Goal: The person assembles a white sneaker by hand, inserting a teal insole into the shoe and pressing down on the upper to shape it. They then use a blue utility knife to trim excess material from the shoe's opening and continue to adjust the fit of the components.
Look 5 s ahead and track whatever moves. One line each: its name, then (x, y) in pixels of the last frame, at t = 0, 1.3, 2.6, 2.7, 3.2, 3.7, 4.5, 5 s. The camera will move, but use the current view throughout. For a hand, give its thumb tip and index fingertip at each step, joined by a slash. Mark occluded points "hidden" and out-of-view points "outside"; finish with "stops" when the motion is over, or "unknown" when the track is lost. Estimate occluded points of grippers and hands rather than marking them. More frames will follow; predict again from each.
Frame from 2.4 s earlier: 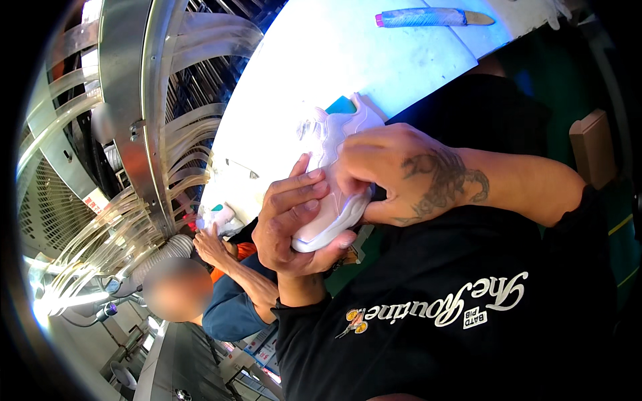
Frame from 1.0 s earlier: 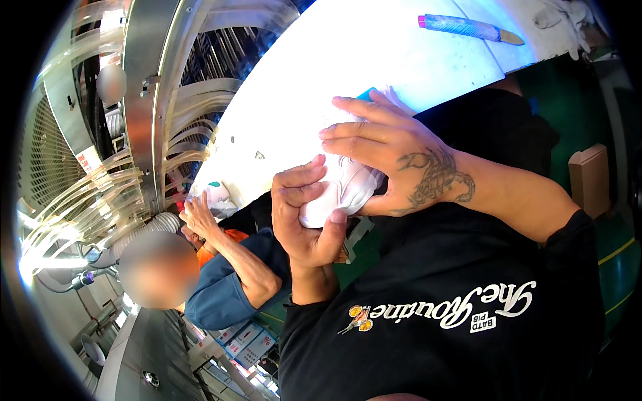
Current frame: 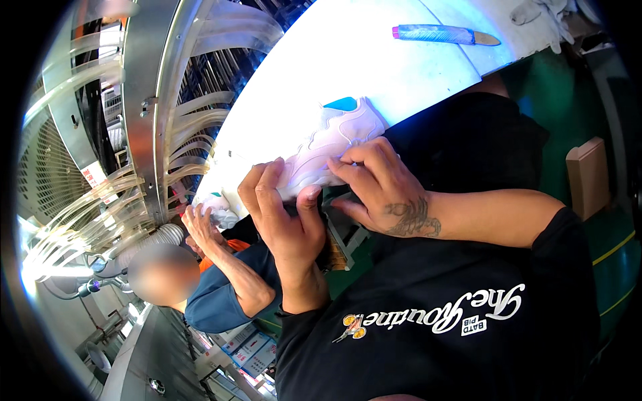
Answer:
white sneaker with teal insert: (326, 148) (313, 140) (315, 152) (313, 151) (316, 140) (345, 153) (336, 152) (326, 167)
left hand: (311, 182)/(280, 161) (317, 173)/(272, 141) (306, 177)/(274, 160) (300, 183)/(263, 165) (300, 156)/(265, 151) (303, 143)/(305, 113) (362, 221)/(354, 176) (394, 216)/(350, 173)
right hand: (342, 206)/(334, 168) (328, 169)/(335, 146) (328, 172)/(336, 147) (331, 174)/(339, 147) (347, 159)/(352, 120) (326, 118)/(326, 107) (267, 132)/(281, 111) (261, 160)/(276, 126)

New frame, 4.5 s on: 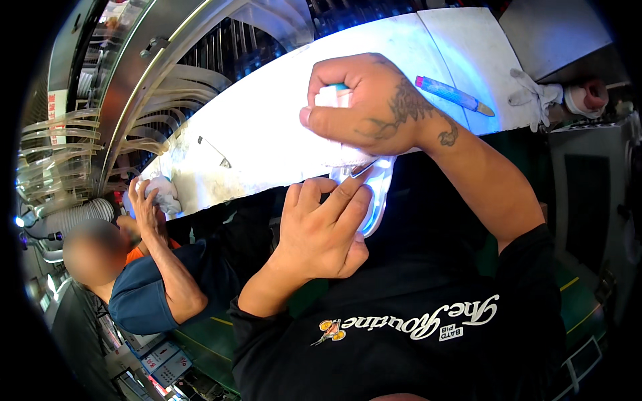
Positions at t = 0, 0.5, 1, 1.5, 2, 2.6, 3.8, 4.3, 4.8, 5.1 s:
white sneaker with teal insert: (359, 163) (340, 175) (349, 171) (347, 175) (344, 172) (320, 181) (363, 116) (382, 141) (396, 159) (398, 174)
left hand: (356, 235)/(361, 190) (383, 235)/(355, 188) (364, 219)/(349, 199) (362, 231)/(353, 202) (352, 225)/(347, 204) (363, 235)/(350, 188) (396, 172)/(345, 122) (415, 185)/(360, 153) (423, 216)/(377, 179) (425, 226)/(382, 184)
right hand: (306, 120)/(319, 107) (290, 146)/(303, 120) (293, 123)/(312, 112) (291, 144)/(303, 116) (287, 137)/(299, 111) (279, 147)/(296, 121) (373, 159)/(370, 109) (399, 168)/(409, 136) (415, 186)/(431, 176) (410, 197)/(431, 189)

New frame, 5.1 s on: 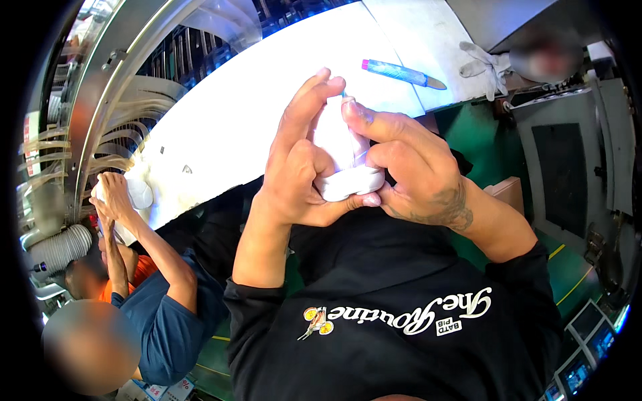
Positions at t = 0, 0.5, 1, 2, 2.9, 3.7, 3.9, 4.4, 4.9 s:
white sneaker with teal insert: (343, 148) (344, 162) (327, 158) (329, 145) (264, 177) (257, 167) (250, 167) (268, 161) (269, 167)
left hand: (380, 199)/(326, 160) (379, 208)/(326, 169) (362, 209)/(303, 167) (362, 200)/(312, 144) (292, 209)/(239, 161) (269, 207)/(230, 159) (285, 204)/(229, 149) (313, 227)/(258, 141) (291, 210)/(255, 156)
right hand: (361, 172)/(378, 158) (354, 189)/(372, 157) (350, 197)/(314, 91) (324, 175)/(316, 83) (301, 192)/(285, 179) (281, 183)/(270, 158) (277, 194)/(262, 174) (286, 201)/(286, 186) (278, 193)/(288, 143)

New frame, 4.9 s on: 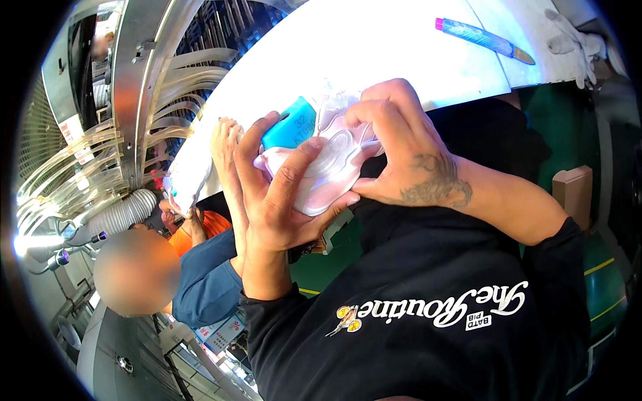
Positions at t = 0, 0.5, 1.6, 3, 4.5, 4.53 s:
white sneaker with teal insert: (329, 150) (310, 141) (318, 140) (319, 142) (332, 147) (330, 147)
left hand: (353, 196)/(311, 139) (333, 171)/(282, 123) (335, 167)/(286, 129) (330, 172)/(297, 127) (345, 186)/(300, 145) (345, 184)/(300, 146)
right hand: (341, 176)/(350, 125) (337, 160)/(331, 144) (350, 155)/(335, 94) (333, 164)/(330, 88) (398, 67)/(403, 12) (421, 53)/(428, 9)

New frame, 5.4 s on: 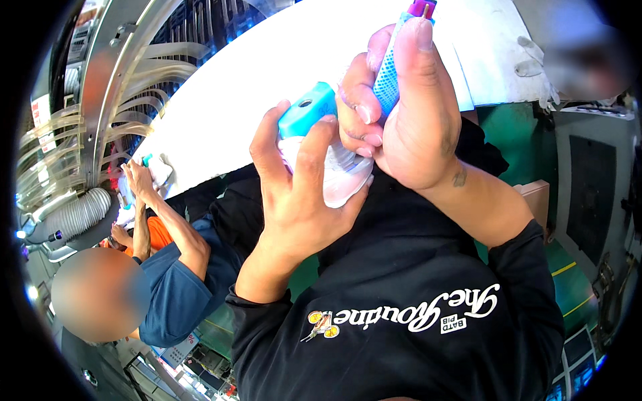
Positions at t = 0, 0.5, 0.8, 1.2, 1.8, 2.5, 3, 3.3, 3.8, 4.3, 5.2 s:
white sneaker with teal insert: (331, 148) (345, 145) (352, 147) (343, 146) (331, 156) (329, 136) (325, 151) (326, 154) (334, 148) (452, 117) (377, 71)
blue utility knife with pink end: (391, 80) (432, 98) (440, 106) (440, 98) (402, 97) (380, 71) (336, 9) (363, 2) (395, 6) (544, 57) (436, 37)
left hand: (359, 177)/(330, 120) (366, 179)/(355, 125) (372, 184)/(368, 133) (356, 180)/(332, 139) (359, 181)/(333, 138) (354, 171)/(328, 123) (352, 171)/(318, 124) (348, 171)/(330, 122) (361, 164)/(340, 110) (435, 128)/(431, 50) (400, 100)/(351, 31)
right hand: (456, 21)/(382, 57) (469, 52)/(425, 74) (476, 66)/(427, 84) (469, 57)/(432, 80) (434, 67)/(374, 92) (410, 6)/(376, 47) (324, 23)/(316, 54) (332, 12)/(324, 49) outside/(349, 20) (558, 14)/(522, 30) outside/(422, 31)

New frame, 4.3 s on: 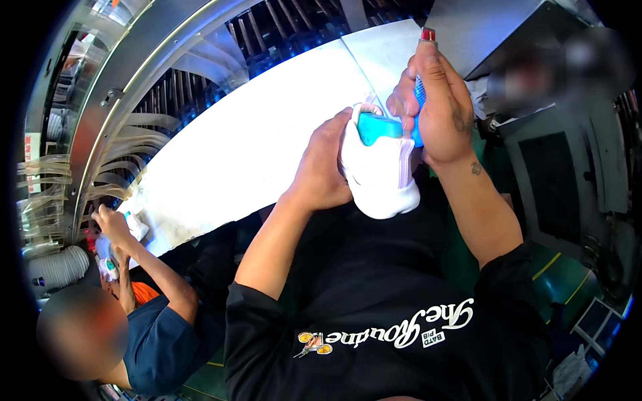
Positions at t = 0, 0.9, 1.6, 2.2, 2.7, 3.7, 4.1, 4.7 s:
white sneaker with teal insert: (378, 162) (315, 136) (310, 147) (314, 146) (295, 142) (294, 151) (296, 150) (307, 152)
blue utility knife with pink end: (419, 95) (351, 105) (358, 122) (331, 127) (323, 115) (288, 84) (286, 100) (312, 97)
left hand: (368, 175)/(351, 112) (337, 157)/(290, 106) (326, 162)/(293, 118) (326, 162)/(294, 120) (300, 172)/(271, 122) (307, 166)/(270, 125) (307, 165)/(271, 122) (312, 165)/(281, 122)
right hand: (435, 50)/(411, 76) (342, 69)/(341, 99) (343, 95)/(347, 123) (324, 165)/(320, 109) (317, 160)/(323, 102) (261, 74)/(275, 111) (261, 76)/(276, 108) (300, 58)/(298, 96)

